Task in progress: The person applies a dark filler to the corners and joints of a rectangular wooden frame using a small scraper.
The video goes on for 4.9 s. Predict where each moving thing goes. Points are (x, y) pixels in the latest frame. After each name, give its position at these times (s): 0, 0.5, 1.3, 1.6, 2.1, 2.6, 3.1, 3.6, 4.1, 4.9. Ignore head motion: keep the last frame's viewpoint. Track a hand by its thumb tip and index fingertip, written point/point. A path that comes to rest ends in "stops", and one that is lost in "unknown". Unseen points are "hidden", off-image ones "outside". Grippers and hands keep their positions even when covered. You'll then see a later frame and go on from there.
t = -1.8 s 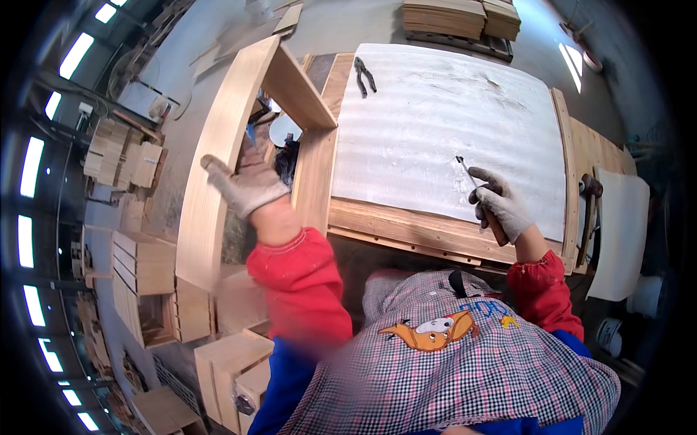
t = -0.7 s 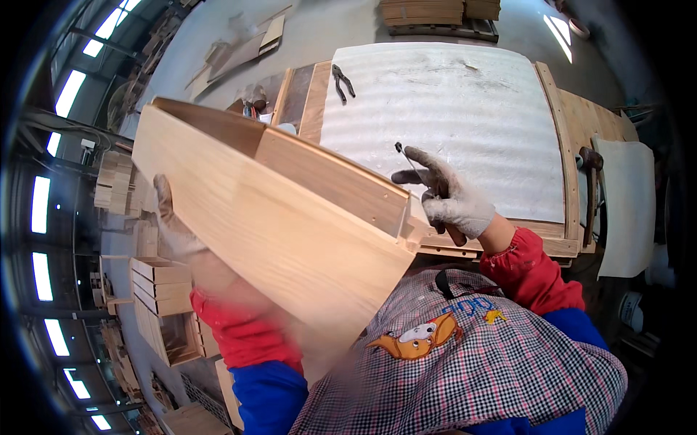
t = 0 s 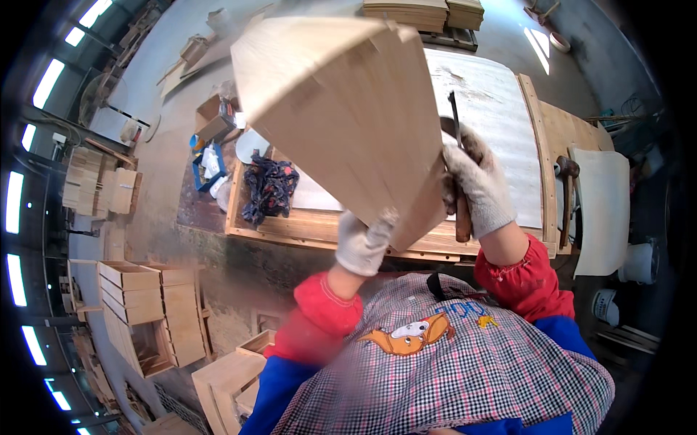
rectangular wooden frame with filled joints: (348, 125) (332, 114) (344, 109) (341, 107) (344, 105) (335, 98) (333, 99) (336, 97) (330, 96) (326, 89)
small scraper with wooden handle: (460, 169) (419, 223) (383, 231) (389, 230) (400, 224) (397, 208) (412, 206) (384, 219) (437, 178) (421, 194)
left hand: (369, 207)/(382, 189) (287, 83)/(301, 67) (290, 63)/(302, 59) (288, 64)/(300, 56) (282, 57)/(298, 50) (282, 60)/(295, 50) (278, 54)/(291, 48) (275, 53)/(291, 43) (280, 57)/(293, 47) (271, 56)/(292, 46)
right hand: (447, 148)/(442, 129) (430, 242)/(416, 199) (398, 260)/(381, 223) (400, 257)/(387, 222) (410, 250)/(398, 215) (408, 239)/(395, 204) (421, 235)/(411, 201) (409, 246)/(384, 212) (461, 196)/(433, 174) (429, 221)/(420, 186)

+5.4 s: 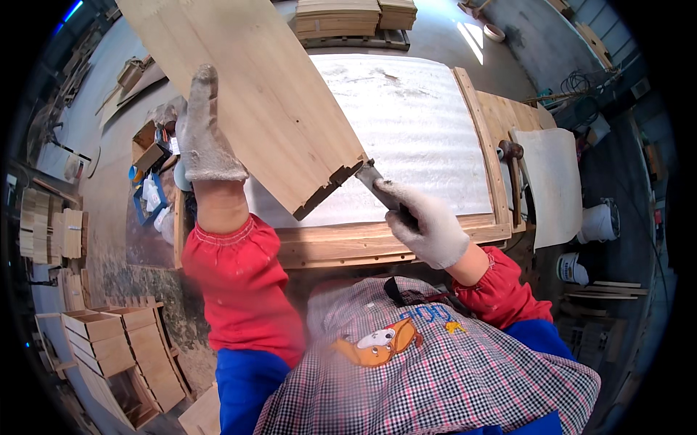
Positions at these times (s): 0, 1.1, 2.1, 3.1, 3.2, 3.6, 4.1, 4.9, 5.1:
rectangular wooden frame with filled joints: (256, 103) (252, 105) (251, 102) (263, 98) (267, 109) (265, 111) (264, 115) (275, 121) (274, 121)
small scraper with wooden handle: (384, 194) (421, 164) (398, 180) (380, 125) (340, 110) (258, 106) (246, 111) (301, 50) (258, 111)
left hand: (198, 74)/(217, 60) (198, 89)/(221, 72) (196, 91)/(216, 74) (282, 148)/(281, 132) (298, 164)/(296, 149) (310, 182)/(317, 162) (311, 185)/(318, 164) (320, 186)/(319, 169) (324, 181)/(328, 171)
right hand: (394, 215)/(383, 182) (442, 182)/(419, 156) (415, 198)/(396, 176) (399, 162)/(375, 110) (373, 157)/(339, 96) (310, 173)/(265, 99) (294, 179)/(247, 106) (336, 110)/(303, 33) (334, 176)/(254, 86)

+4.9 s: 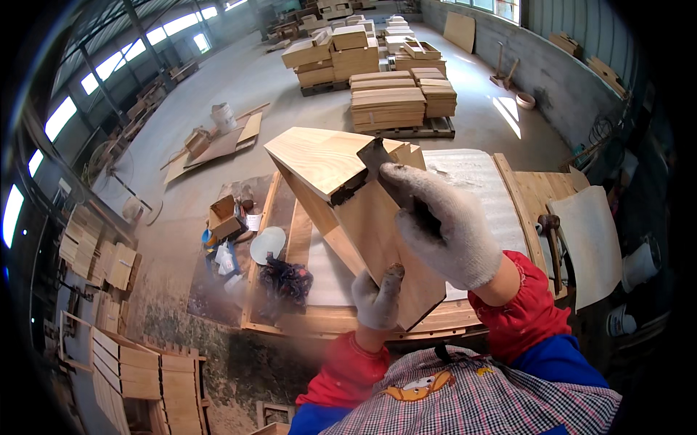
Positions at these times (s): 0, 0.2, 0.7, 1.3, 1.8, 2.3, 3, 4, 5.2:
small scraper with wooden handle: (392, 179) (369, 217) (424, 164) (414, 168) (407, 178) (416, 171) (398, 182) (362, 202) (457, 140)
right hand: (412, 217)/(394, 170) (410, 258)/(372, 204) (459, 184)/(429, 162) (433, 195)/(407, 162) (445, 192)/(408, 175) (440, 191)/(417, 159) (440, 200)/(400, 180) (416, 230)/(370, 192) (483, 164)/(452, 140)

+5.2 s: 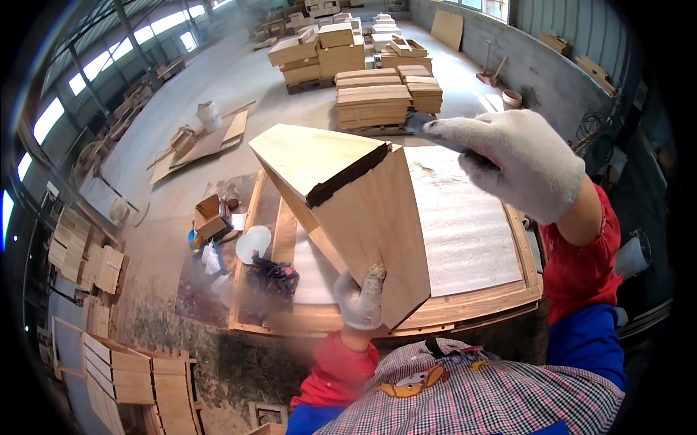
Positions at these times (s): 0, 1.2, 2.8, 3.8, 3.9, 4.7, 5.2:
rectangular wooden frame with filled joints: (348, 217) (350, 225) (181, 404) (131, 402) (123, 395) (87, 291) (95, 280)
small scraper with wooden handle: (441, 135) (382, 192) (359, 264) (142, 331) (128, 330) (78, 277) (96, 255)
left hand: (378, 265)/(381, 257) (371, 268)/(370, 258) outside outside/(148, 434) outside/(138, 428) (99, 324)/(105, 318) (94, 274)/(96, 273)
right hand: (468, 159)/(435, 134) (438, 206)/(390, 184) (350, 255)/(341, 249) (139, 336)/(139, 335) (125, 335)/(126, 334) (77, 285)/(79, 287) (98, 257)/(99, 261)

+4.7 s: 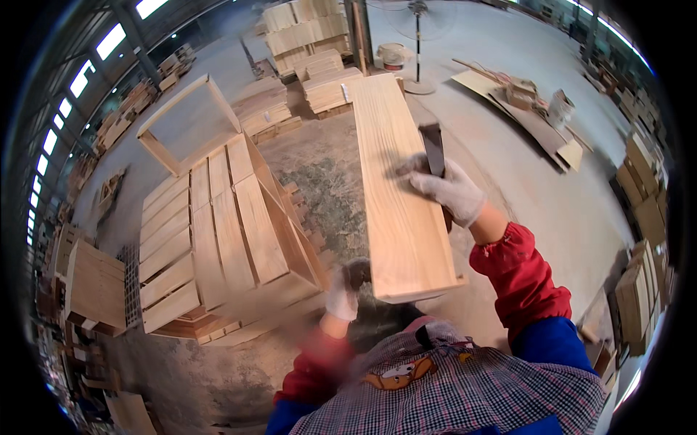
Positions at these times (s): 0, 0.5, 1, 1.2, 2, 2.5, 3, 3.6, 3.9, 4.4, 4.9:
rectangular wooden frame with filled joints: (401, 196) (385, 145) (308, 118) (267, 102) (188, 130) (182, 134) (182, 136) (180, 129) (176, 111) (177, 109) (189, 99)
small scraper with wooden handle: (438, 172) (442, 129) (369, 73) (324, 52) (231, 60) (218, 75) (221, 73) (222, 75) (226, 73) (225, 72) (218, 72)
left hand: (343, 265)/(363, 256) (407, 147)/(408, 147) (348, 83)/(349, 87) (293, 63)/(295, 64) (148, 142)/(145, 145) (145, 147)/(145, 147) (145, 154)/(146, 152) (146, 146)/(148, 146) (184, 112)/(180, 121) (199, 100)/(189, 103) (193, 111)/(185, 111)
right hand: (414, 181)/(402, 177) (446, 140)/(440, 145) (374, 80)/(372, 84) (325, 59)/(327, 61) (227, 65)/(224, 70) (215, 81)/(209, 84) (218, 79)/(213, 83) (219, 80)/(214, 84) (220, 76)/(218, 81) (218, 73)/(215, 77) (212, 74)/(207, 80)

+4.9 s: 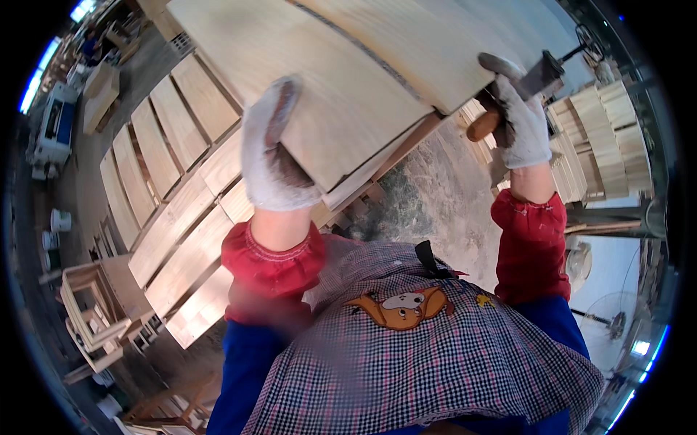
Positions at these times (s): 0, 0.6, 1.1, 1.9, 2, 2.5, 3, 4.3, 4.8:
rectangular wooden frame with filled joints: (300, 92) (300, 81) (269, 76) (225, 225) (225, 225) hidden hidden hidden hidden
small scraper with wooden handle: (514, 96) (512, 98) (501, 107) (261, 352) (243, 376) (174, 383) (129, 387) hidden outside
plain rectangular wooden frame: hidden hidden hidden (94, 303) (94, 303) (94, 303) (94, 303) outside outside
left hand: (280, 132)/(279, 87) (300, 157)/(276, 110) (269, 119)/(267, 93) (255, 425)/(251, 418) outside/(246, 430) outside outside outside outside
right hand: (502, 75)/(480, 59) (493, 82)/(474, 63) (505, 89)/(490, 70) (269, 366)/(263, 359) (250, 386)/(244, 379) (178, 391)/(177, 387) (131, 392)/(131, 390) (98, 427)/(99, 427) outside

